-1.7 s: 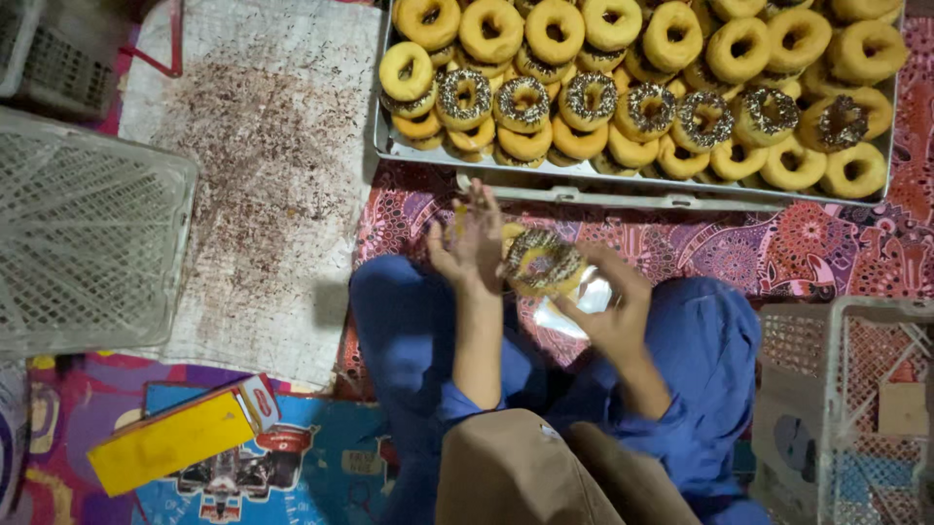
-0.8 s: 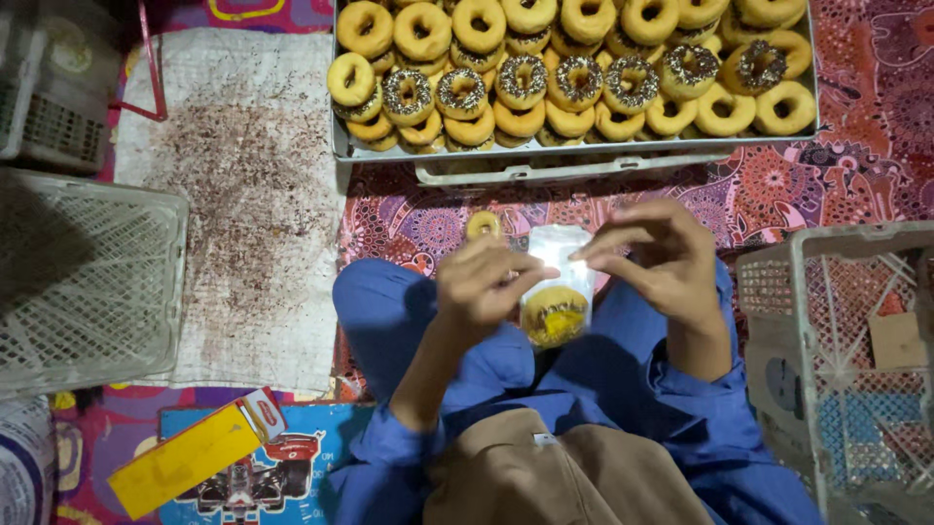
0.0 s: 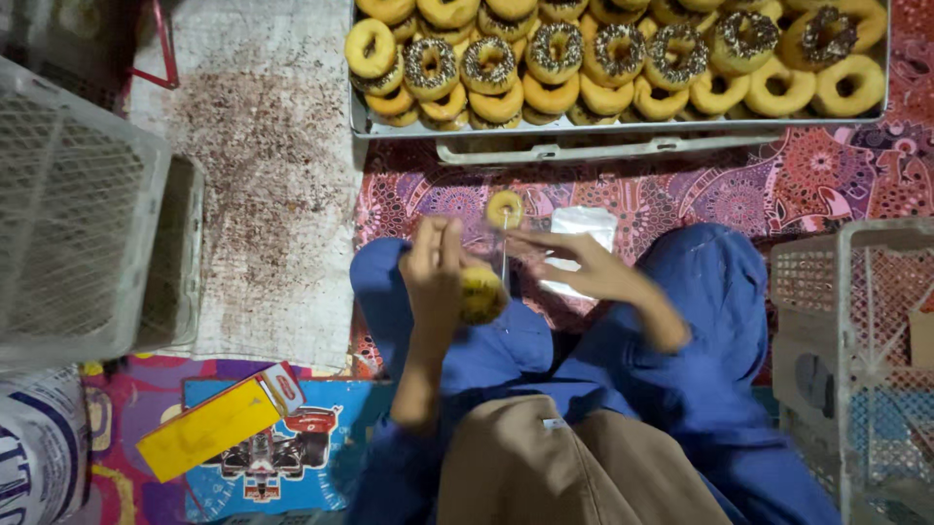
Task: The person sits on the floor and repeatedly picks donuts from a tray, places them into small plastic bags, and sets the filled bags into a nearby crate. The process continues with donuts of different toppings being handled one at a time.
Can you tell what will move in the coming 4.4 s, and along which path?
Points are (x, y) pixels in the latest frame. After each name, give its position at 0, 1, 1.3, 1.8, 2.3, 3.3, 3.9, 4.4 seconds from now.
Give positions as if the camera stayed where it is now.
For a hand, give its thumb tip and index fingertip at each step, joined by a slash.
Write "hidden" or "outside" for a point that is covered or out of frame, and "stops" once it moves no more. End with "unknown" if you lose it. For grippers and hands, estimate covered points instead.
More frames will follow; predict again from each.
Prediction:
chocolate sprinkle donut: (479, 295) (523, 197) (514, 202) stops
chocolate sprinkle donut: (556, 50) (556, 50) (556, 50) (551, 49) (503, 208) (579, 261) (504, 278) (494, 242)
clear bag with yellow logo: (483, 284) (523, 200) (513, 207) stops
clear bag with yellow logo: hidden (575, 254) (587, 235) (421, 202) (462, 197) (577, 271) (509, 272) (493, 246)
left hand: (456, 228)/(458, 238) (530, 208)/(505, 186) (631, 247)/(634, 239) (395, 200)/(407, 189) (427, 191)/(451, 159) (571, 311)/(572, 301) (481, 226)/(482, 233) (473, 248)/(467, 258)
right hand: (541, 275)/(526, 238) (586, 244)/(584, 239) (606, 265)/(599, 241) (527, 94)/(565, 38) (499, 233)/(563, 127) (592, 309)/(588, 285) (536, 282)/(533, 236) (508, 248)/(514, 251)

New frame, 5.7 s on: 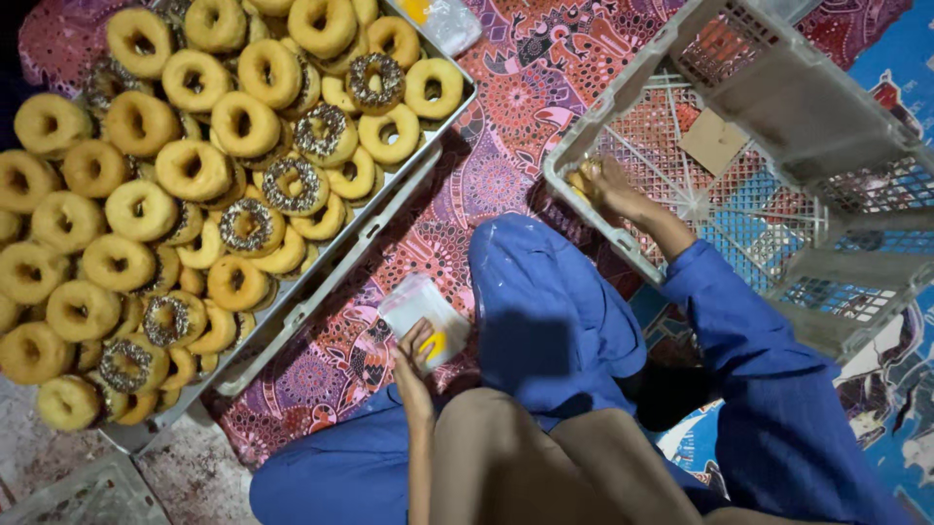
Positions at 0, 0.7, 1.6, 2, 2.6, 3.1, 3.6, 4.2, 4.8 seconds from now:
dark chocolate sprinkle donut: (375, 82) (375, 82) (375, 82) (375, 73) (359, 378) (354, 434) (299, 442) (435, 476) outside
clear bag with yellow logo: (426, 328) (415, 325) (400, 285) (321, 366) (348, 371) (322, 437) (301, 456) (420, 479) outside
left hand: (401, 347)/(420, 322) (455, 353)/(422, 336) (428, 336)/(428, 322) (290, 381)/(300, 367) (312, 392)/(319, 343) (292, 455)/(275, 408) (296, 463)/(288, 403) (397, 439)/(376, 444) outside
right hand: (586, 166)/(594, 150) (413, 323)/(398, 306) (413, 342)/(381, 313) (389, 135)/(366, 43) (372, 421)/(357, 358) (362, 479)/(323, 423) (353, 457)/(313, 426) (381, 457)/(332, 409) (400, 326)/(381, 316)

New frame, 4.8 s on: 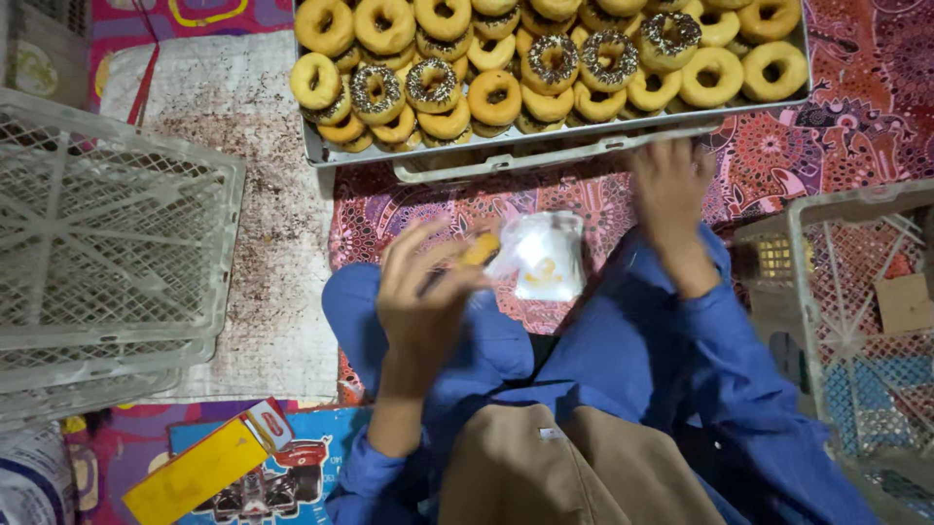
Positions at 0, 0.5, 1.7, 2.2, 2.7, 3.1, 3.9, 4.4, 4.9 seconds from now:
dark chocolate sprinkle donut: (479, 249) (417, 284) hidden (491, 230) (491, 230) (491, 230) (491, 230) (491, 230) hidden
chocolate sprinkle donut: (670, 39) (670, 39) (670, 39) (647, 111) (483, 210) (488, 225) (517, 265) (440, 255) (485, 234)
clear bag with yellow logo: (485, 252) (417, 287) hidden (491, 232) (491, 232) (491, 232) (491, 232) (491, 232) hidden
clear bag with yellow logo: hidden hidden (507, 210) (471, 204) (474, 205) (491, 231) (518, 272) (441, 258) (482, 236)
left hand: (484, 281)/(476, 280) (393, 279)/(376, 272) (477, 184)/(493, 180) (430, 200)/(457, 187) (456, 208)/(472, 170) (475, 235)/(475, 202) (510, 295)/(512, 290) (412, 253)/(408, 257) (459, 245)/(456, 253)
right hand: (608, 204)/(610, 182) (440, 280)/(441, 282) (562, 201)/(564, 180) (653, 129)/(680, 101) (488, 236)/(494, 184) (519, 246)/(523, 224) (577, 251)/(581, 231) (467, 252)/(465, 251) (539, 245)/(541, 235)

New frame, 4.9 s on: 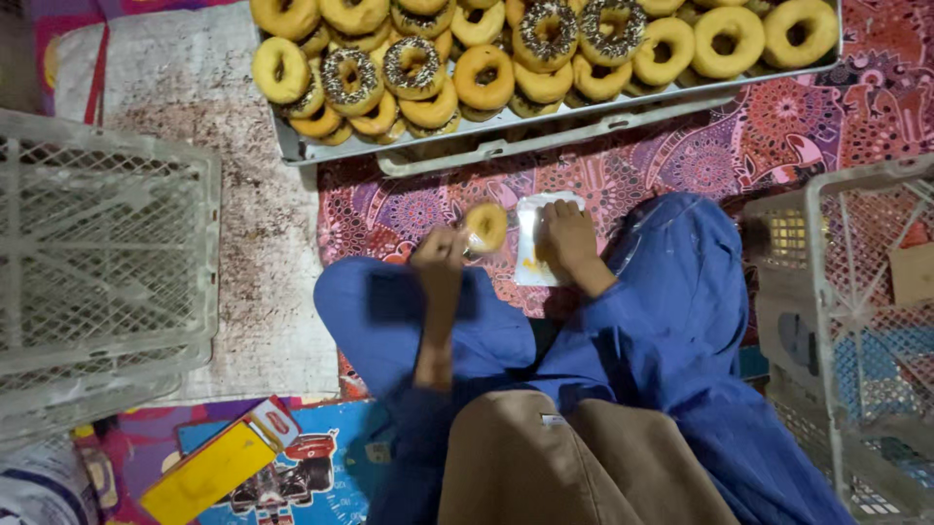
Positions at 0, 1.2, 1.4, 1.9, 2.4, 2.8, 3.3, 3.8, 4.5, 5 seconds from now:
chocolate sprinkle donut: (611, 28) (621, 35) (624, 58) (506, 211) (475, 215) (567, 333) (528, 276) (469, 270) (506, 214) (609, 296)
clear bag with yellow logo: (552, 241) (431, 199) (440, 192) (506, 216) (482, 226) (567, 329) (532, 290) (471, 267) (506, 219) (610, 296)
left hand: (457, 240)/(454, 248) (391, 194)/(415, 182) (399, 190)/(438, 164) (447, 199)/(471, 178) (466, 224)/(459, 173) (537, 272)/(550, 270) (535, 333)/(540, 324) (444, 247)/(442, 246) (507, 205)/(482, 193) (565, 277)/(565, 257)
right hand: (543, 232)/(545, 221) (606, 76)/(670, 21) (618, 80)/(654, 56) (522, 258)/(536, 223) (528, 295)/(525, 277) (587, 310)/(577, 280) (572, 324)/(561, 316) (504, 253)/(501, 235) (512, 220)/(527, 230) (611, 332)/(661, 275)

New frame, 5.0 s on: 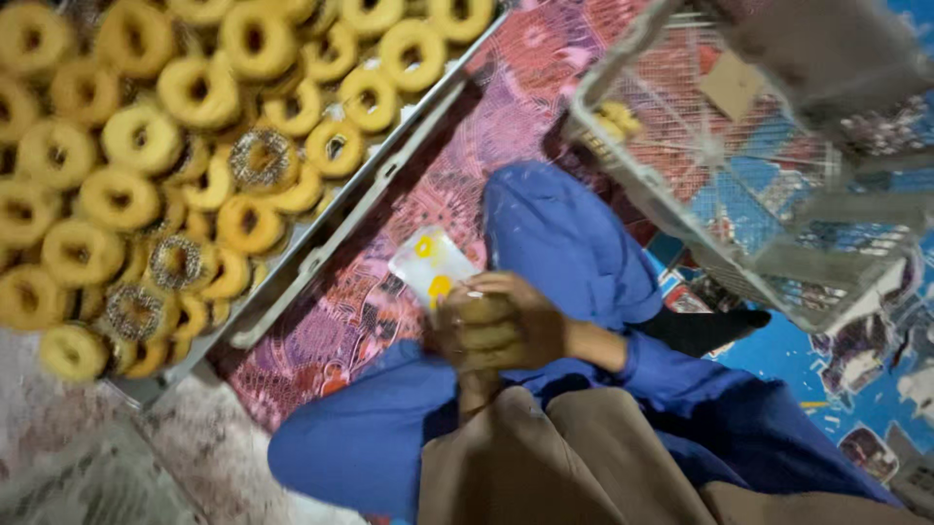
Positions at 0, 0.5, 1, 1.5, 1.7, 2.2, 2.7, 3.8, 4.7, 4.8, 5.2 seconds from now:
chocolate sprinkle donut: (482, 311) (710, 119) (617, 70) (643, 75) stops
chocolate sprinkle donut: (263, 160) (263, 160) (263, 160) (263, 160) (263, 160) (263, 160) (263, 160) (263, 160) (353, 383) (345, 399) (373, 391)
clear bag with yellow logo: (482, 311) (710, 119) (617, 70) (643, 75) stops
clear bag with yellow logo: (423, 251) (423, 251) (423, 251) (425, 264) (426, 273) (411, 274) (414, 305) (347, 339) (347, 342) (340, 343) (350, 355)
left hand: (433, 330)/(428, 306) (553, 281)/(550, 246) (398, 324)/(405, 303) (446, 306)/(420, 298) (464, 308)/(430, 287) (362, 300)/(378, 286) (335, 345)/(361, 317) (264, 386)/(275, 363) (281, 412)/(264, 387) (277, 424)/(257, 389) (281, 464)/(272, 430)
right hand: (489, 354)/(479, 288) (685, 177)/(738, 109) (587, 81)/(643, 28) (435, 268)/(417, 266) (380, 274)/(370, 267) (399, 288)/(382, 286) (414, 335)/(381, 332) (355, 404)/(329, 387) (358, 423)/(305, 373) (363, 441)/(316, 386) (389, 438)/(359, 365)

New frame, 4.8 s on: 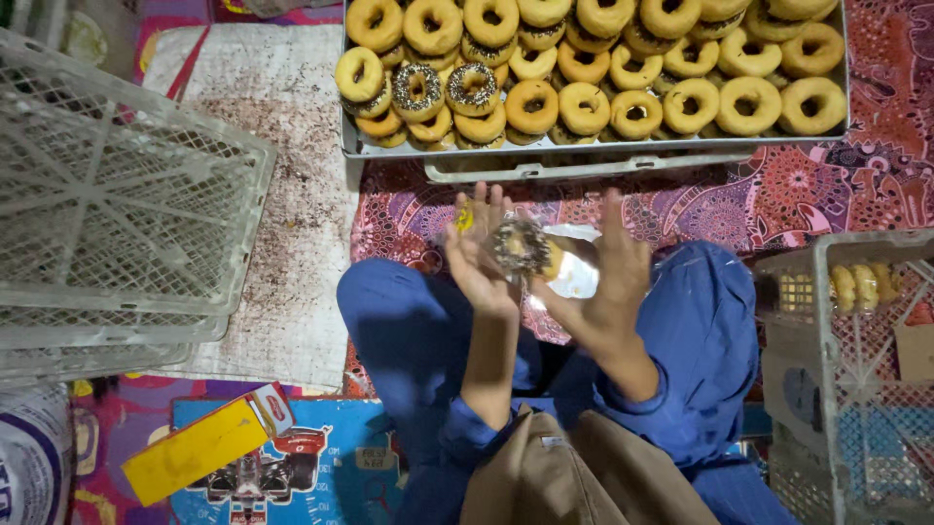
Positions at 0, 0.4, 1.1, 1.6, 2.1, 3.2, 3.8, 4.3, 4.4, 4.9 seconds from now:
chocolate sprinkle donut: (525, 251) (549, 267) (543, 256) (543, 273) (521, 236) (534, 286) (439, 264) (504, 238) stops
clear bag with yellow logo: (489, 236) (506, 249) (512, 253) (523, 261) (523, 240) (536, 296) (440, 270) (506, 242) stops
clear bag with yellow logo: hidden hidden hidden hidden hidden (572, 268) (572, 268) (568, 273) (570, 270) (582, 249)
left hand: (449, 227)/(461, 195) (454, 243)/(474, 218) (503, 265)/(479, 195) (557, 320)/(530, 222) (538, 250)/(540, 214) (527, 319)/(536, 307) (419, 275)/(416, 281) (490, 235)/(482, 242) (499, 231)/(485, 221) (614, 281)/(621, 265)
right hand: (533, 279)/(618, 197) (564, 290)/(668, 208) (558, 284)/(665, 212) (561, 302)/(683, 224) (570, 276)/(614, 230) (613, 272)/(613, 263) (476, 272)/(472, 275) (567, 274)/(572, 249) (562, 258)/(569, 253) (595, 279)/(591, 246)

